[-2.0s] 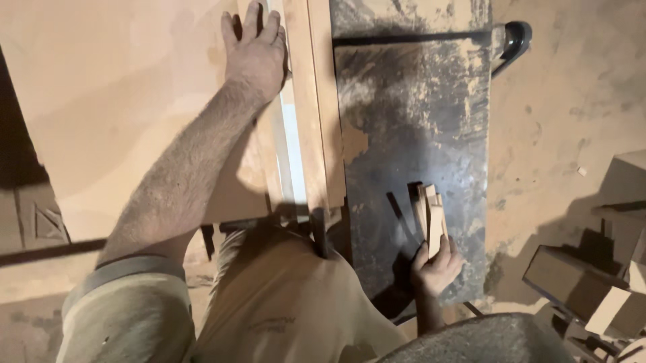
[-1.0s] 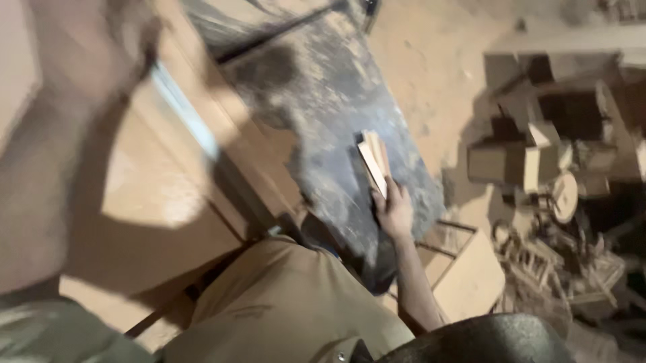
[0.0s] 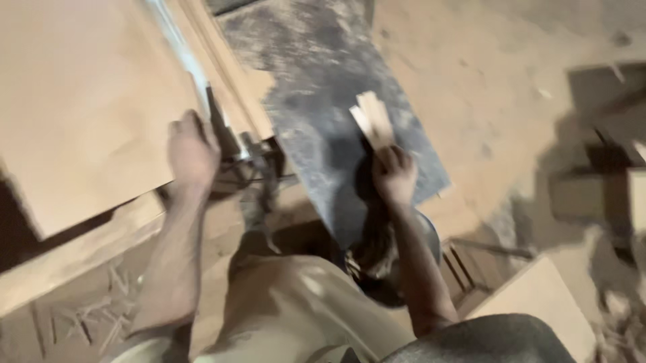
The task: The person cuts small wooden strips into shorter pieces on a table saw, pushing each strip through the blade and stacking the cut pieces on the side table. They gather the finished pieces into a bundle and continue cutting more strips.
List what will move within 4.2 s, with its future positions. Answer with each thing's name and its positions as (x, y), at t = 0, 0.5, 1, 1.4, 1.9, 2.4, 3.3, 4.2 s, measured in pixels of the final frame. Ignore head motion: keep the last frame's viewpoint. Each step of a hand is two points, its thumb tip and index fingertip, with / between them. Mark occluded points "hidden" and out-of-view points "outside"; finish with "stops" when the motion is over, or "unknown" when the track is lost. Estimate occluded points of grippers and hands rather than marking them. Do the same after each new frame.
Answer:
small bunch of wooden strips: (374, 123) (377, 125) (382, 128) (389, 142) (388, 150) (384, 136) (371, 133) (364, 110)
wooden strip: (209, 126) (230, 119) (219, 93) (196, 58) hidden hidden hidden hidden
wooden strip: hidden hidden hidden hidden hidden hidden (308, 142) (238, 244)
left hand: (217, 126)/(209, 119) (238, 133)/(224, 109) (228, 108)/(208, 76) (202, 70)/(179, 31) unknown
right hand: (380, 157)/(385, 150) (381, 154)/(391, 142) (386, 159)/(398, 144) (392, 173)/(411, 154) (390, 179)/(404, 164) (389, 162)/(401, 159) (382, 154)/(389, 143) (373, 140)/(378, 128)

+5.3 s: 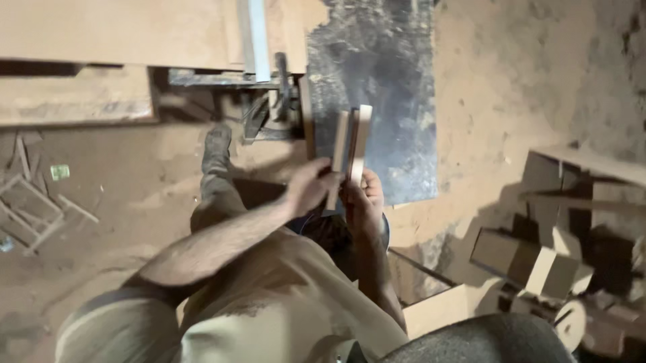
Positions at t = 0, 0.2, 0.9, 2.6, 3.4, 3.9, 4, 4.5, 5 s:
small bunch of wooden strips: (358, 146) (373, 133) (371, 133) (375, 137) (397, 117) (384, 114) (383, 115) (383, 122) (389, 132)
wooden strip: (337, 160) (286, 118) (257, 42) outside hidden hidden hidden hidden hidden
wooden strip: hidden hidden hidden hidden (346, 52) (256, 41) (258, 46) (255, 6) outside
left hand: (337, 174)/(338, 166) (283, 135)/(284, 115) (262, 58)/(260, 29) outside (322, 70)/(326, 59) (260, 59)/(257, 42) (260, 60)/(258, 27) (252, 23)/outside outside
right hand: (353, 184)/(357, 170) (368, 164)/(376, 151) (366, 157)/(378, 147) (369, 164)/(382, 157) (391, 137)/(392, 137) (377, 134)/(381, 133) (378, 135)/(381, 135) (376, 143)/(386, 139) (379, 152)/(392, 143)

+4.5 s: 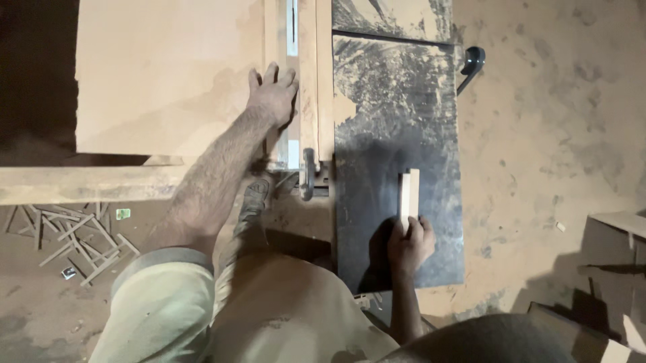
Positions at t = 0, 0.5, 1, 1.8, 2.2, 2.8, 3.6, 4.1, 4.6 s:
small bunch of wooden strips: (409, 202) (414, 212) (416, 217) (379, 189) (377, 198) (377, 206) (373, 217) (337, 168) (299, 116)
wooden strip: (294, 98) (293, 44) outside hidden hidden hidden hidden hidden hidden
wooden strip: hidden hidden hidden (315, 154) (298, 128) (300, 99) (295, 16) outside hidden
left hand: (290, 111)/(294, 81) (293, 59)/(295, 25) outside (313, 160)/(311, 137) (301, 131)/(297, 113) (301, 117)/(300, 85) unknown
right hand: (401, 221)/(411, 219) (404, 232)/(417, 224) (404, 241)/(427, 230) (359, 214)/(372, 210) (375, 216)/(380, 210) (368, 227)/(378, 215) (371, 237)/(377, 226) (305, 160)/(309, 146) (342, 169)/(352, 161)

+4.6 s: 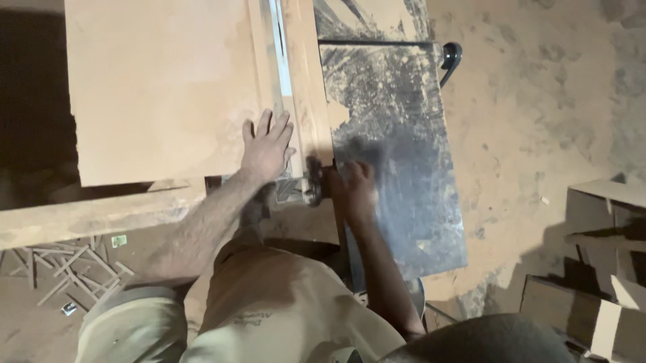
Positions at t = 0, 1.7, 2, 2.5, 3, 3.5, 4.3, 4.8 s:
large bundle of wooden strips: hidden hidden hidden (354, 313) (347, 297) hidden hidden (338, 289)
right hand: (338, 173)/(347, 164) (368, 248)/(390, 245) (365, 240)/(378, 239) (342, 337)/(347, 335) (357, 301)/(350, 298) (351, 286)/(345, 279) (348, 290)/(342, 284) (358, 285)/(352, 279)

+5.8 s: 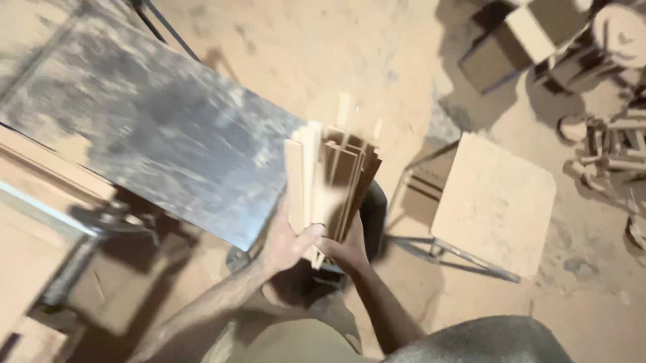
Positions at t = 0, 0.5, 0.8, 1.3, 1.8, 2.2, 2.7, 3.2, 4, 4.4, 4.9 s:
large bundle of wooden strips: (328, 187) (243, 165) (238, 143) (239, 133) (222, 137) (212, 137) (218, 135) (225, 131) (236, 134) (217, 139) (215, 137)
wooden strip: hidden hidden hidden hidden hidden (100, 239) (98, 190) (83, 184) (18, 146) hidden hidden
left hand: (319, 229)/(304, 189) (239, 178)/(225, 155) (231, 157)/(232, 138) (224, 123)/(230, 126) (209, 156)/(194, 142) (92, 236)/(61, 229) (97, 189)/(78, 179) (106, 195)/(65, 178) (30, 155)/outside unknown
right hand: (320, 238)/(336, 198) (239, 187)/(242, 159) (231, 162)/(239, 129) (225, 142)/(253, 101) (204, 154)/(232, 84) (202, 165)/(211, 91) (214, 158)/(219, 89) (228, 157)/(225, 91) (243, 162)/(244, 98) (225, 164)/(231, 103) (213, 155)/(234, 88)

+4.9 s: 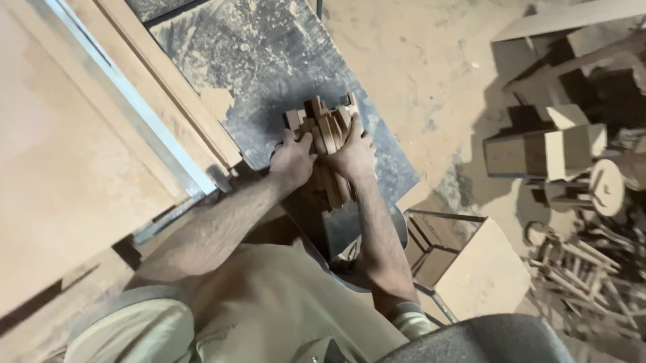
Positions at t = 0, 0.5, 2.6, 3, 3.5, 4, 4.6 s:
large bundle of wooden strips: (328, 146) (331, 147) (331, 155) (330, 147) (330, 137) (334, 137) (340, 141)
wooden strip: (296, 131) (284, 151) hidden hidden hidden hidden hidden
wooden strip: hidden hidden hidden (302, 146) (217, 139) (172, 132) (155, 105)
left hand: (311, 158)/(306, 133) (289, 165)/(269, 133) (189, 41)/(176, 8) (303, 171)/(307, 142) (236, 175)/(223, 154) (185, 152)/(173, 132) (159, 108)/(129, 75)
right hand: (314, 158)/(363, 111) (304, 157)/(352, 100) (324, 166)/(364, 118) (311, 148)/(357, 103) (308, 150)/(349, 94) (312, 149)/(348, 92) (324, 155)/(356, 102)

